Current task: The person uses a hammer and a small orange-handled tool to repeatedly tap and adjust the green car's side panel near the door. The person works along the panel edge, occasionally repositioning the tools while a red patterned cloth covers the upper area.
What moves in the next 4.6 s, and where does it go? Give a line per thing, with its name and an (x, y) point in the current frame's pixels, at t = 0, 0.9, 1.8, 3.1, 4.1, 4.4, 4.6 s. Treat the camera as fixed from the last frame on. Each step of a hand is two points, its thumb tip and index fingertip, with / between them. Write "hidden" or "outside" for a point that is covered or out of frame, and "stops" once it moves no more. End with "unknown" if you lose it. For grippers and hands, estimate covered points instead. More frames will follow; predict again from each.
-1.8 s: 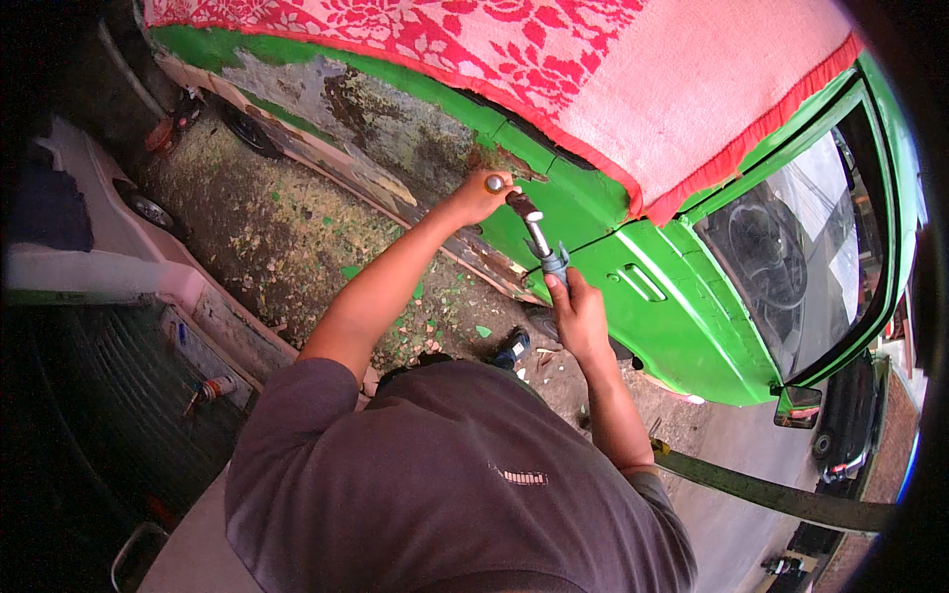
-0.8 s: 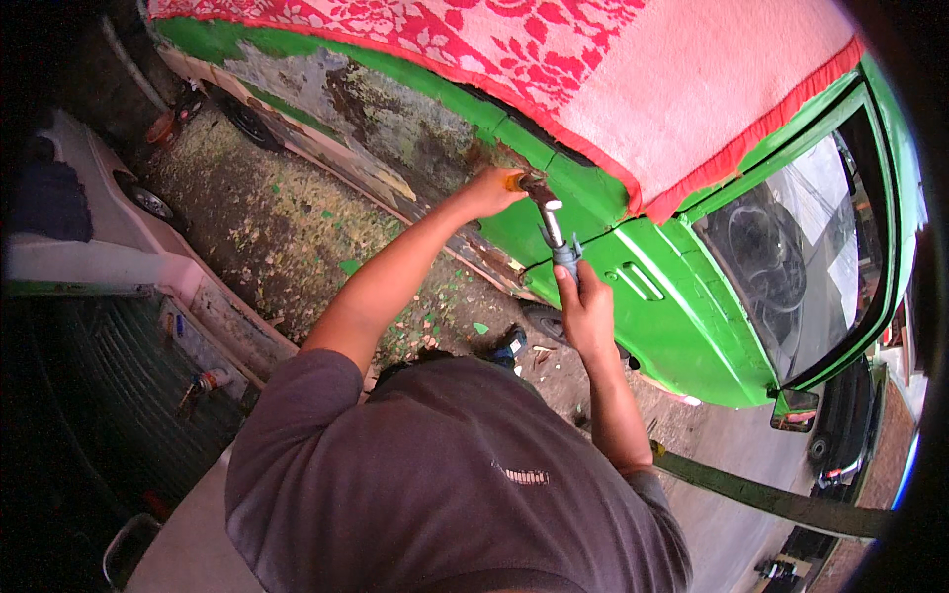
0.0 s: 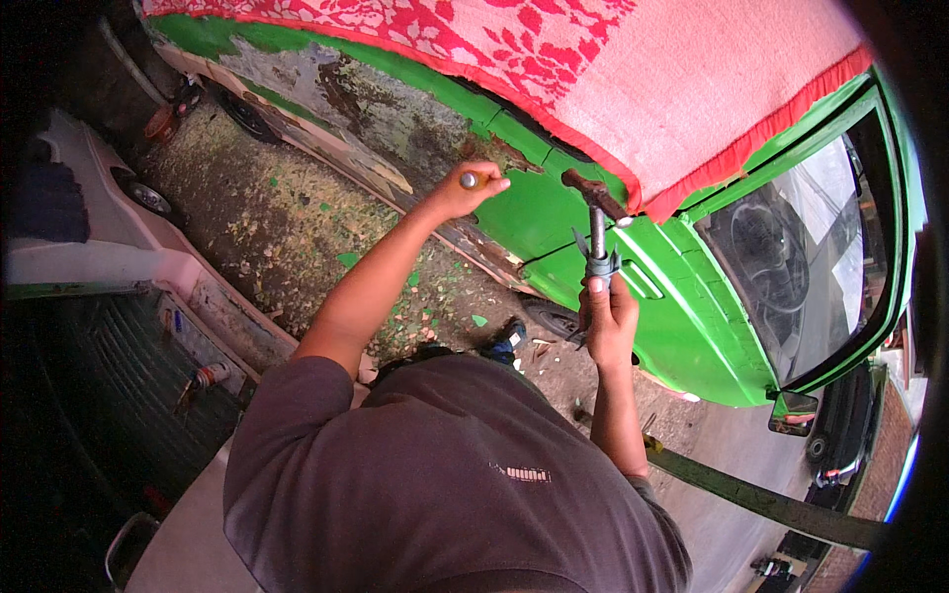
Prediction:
metal hammer with grey-wrapped handle: (598, 255) (588, 258) (526, 208) (557, 212) (572, 242) (536, 271) (508, 262)
small orange-handled chisel: (474, 179) (469, 169) (481, 161) (487, 157) (453, 196) (474, 204) (483, 202)
left hand: (508, 183)/(491, 189) (496, 176)/(481, 184) (506, 174)/(495, 179) (511, 171)/(496, 176) (484, 191)/(475, 199) (498, 199)/(486, 199) (504, 197)/(489, 200)
right hand: (592, 277)/(586, 288) (584, 281)/(575, 292) (532, 235)/(548, 247) (550, 238)/(556, 256) (568, 267)/(563, 286) (533, 296)/(546, 297) (516, 295)/(530, 286)

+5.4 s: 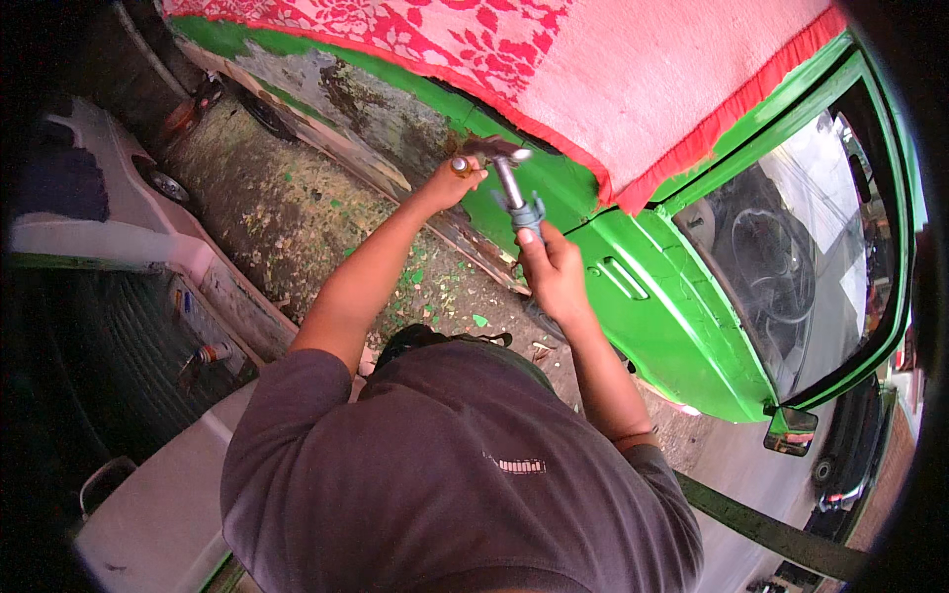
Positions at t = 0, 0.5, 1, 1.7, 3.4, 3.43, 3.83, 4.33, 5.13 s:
metal hammer with grey-wrapped handle: (519, 206) (520, 197) (516, 206) (529, 186) (532, 210) (530, 207) (541, 176) (536, 198) (540, 207)
small orange-handled chisel: (463, 168) (479, 158) (484, 159) (480, 160) (476, 166) (475, 167) (485, 165) (482, 164) (461, 169)
right hand: (518, 235)/(528, 253) (521, 220)/(530, 241) (512, 228)/(520, 251) (522, 209)/(525, 232) (531, 242)/(539, 263) (526, 235)/(536, 256) (535, 204)/(541, 229) (535, 225)/(543, 247) (541, 232)/(542, 252)

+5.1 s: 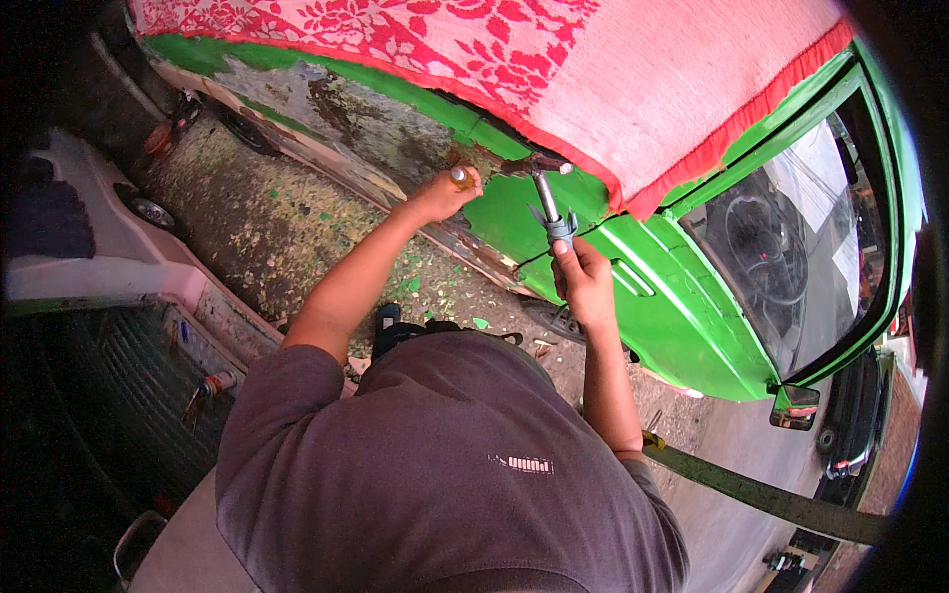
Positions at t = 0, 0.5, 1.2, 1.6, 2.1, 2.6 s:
metal hammer with grey-wrapped handle: (553, 218) (517, 210) (523, 206) (521, 199) (540, 208) (572, 231)
small orange-handled chisel: (463, 179) (475, 178) (474, 176) (475, 176) (464, 196) (434, 184)
left hand: (479, 190)/(475, 189) (490, 191)/(481, 189) (484, 190)/(477, 188) (485, 189)/(478, 187) (474, 204)/(471, 202) (456, 193)/(453, 186)
right hand: (556, 244)/(557, 263) (528, 234)/(546, 244) (532, 227)/(547, 244) (525, 220)/(543, 236) (545, 232)/(553, 250) (575, 255)/(572, 278)

